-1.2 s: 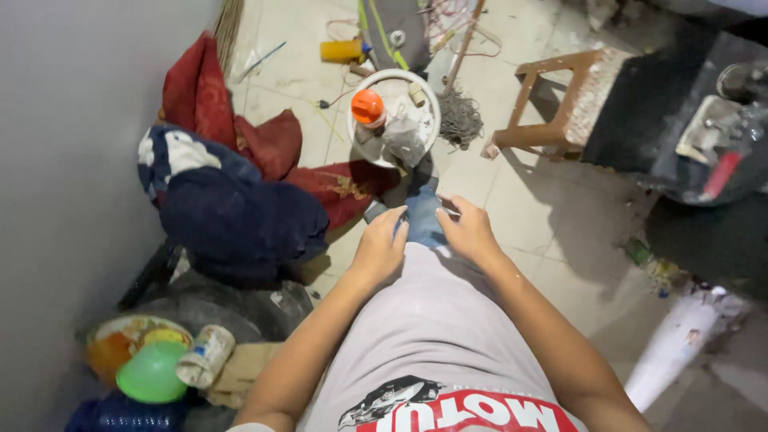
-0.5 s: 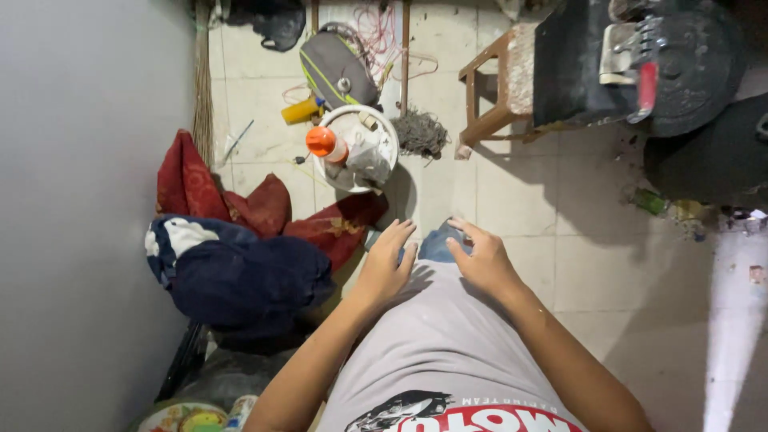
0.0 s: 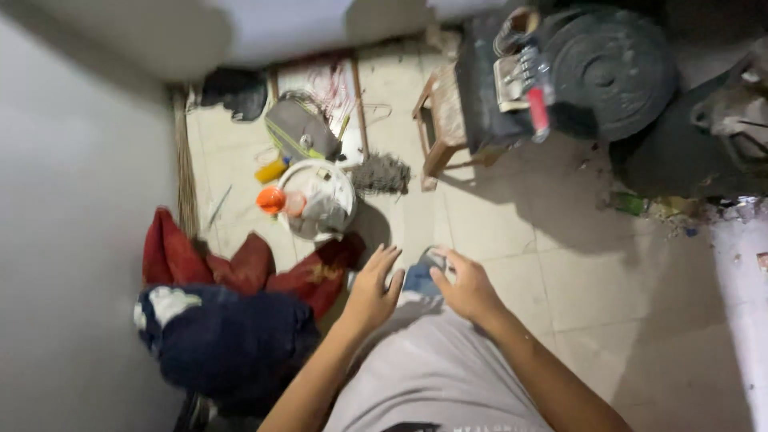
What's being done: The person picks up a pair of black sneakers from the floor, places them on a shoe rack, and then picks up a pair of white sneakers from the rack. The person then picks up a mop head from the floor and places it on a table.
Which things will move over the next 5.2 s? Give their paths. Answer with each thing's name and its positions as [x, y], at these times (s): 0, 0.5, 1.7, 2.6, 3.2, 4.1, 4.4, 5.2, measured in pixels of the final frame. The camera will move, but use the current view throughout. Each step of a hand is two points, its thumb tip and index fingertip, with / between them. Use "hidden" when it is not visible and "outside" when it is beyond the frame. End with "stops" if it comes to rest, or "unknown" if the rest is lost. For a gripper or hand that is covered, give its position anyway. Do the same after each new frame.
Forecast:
red-handled metal sanding tool: [524, 84] [524, 84] [524, 84] [523, 74] [526, 74] [554, 81] [576, 108] [674, 266]
left hand: [398, 268]/[395, 246] [450, 245]/[449, 224] [480, 146]/[486, 124] [504, 115]/[509, 93] [498, 126]/[495, 102] [493, 103]/[504, 66] [505, 115]/[529, 77] [641, 219]/[676, 201]
right hand: [432, 267]/[433, 245] [487, 241]/[492, 220] [522, 129]/[543, 108] [521, 103]/[537, 94] [526, 95]/[534, 103] [554, 107]/[551, 125] [566, 132]/[559, 152] [659, 282]/[636, 284]

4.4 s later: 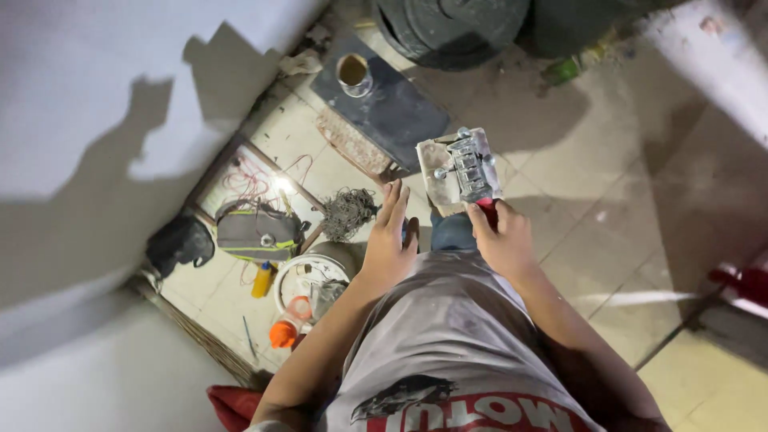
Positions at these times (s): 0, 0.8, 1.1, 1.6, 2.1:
red-handled metal sanding tool: [463, 173] [655, 234] [726, 277] outside outside
left hand: [411, 225]/[405, 188] [586, 227]/[605, 193] [661, 249]/[684, 222] [737, 290]/[765, 273] outside
right hand: [471, 209]/[478, 222] [640, 266]/[623, 274] [700, 303]/[680, 307] [744, 351]/[724, 350] outside

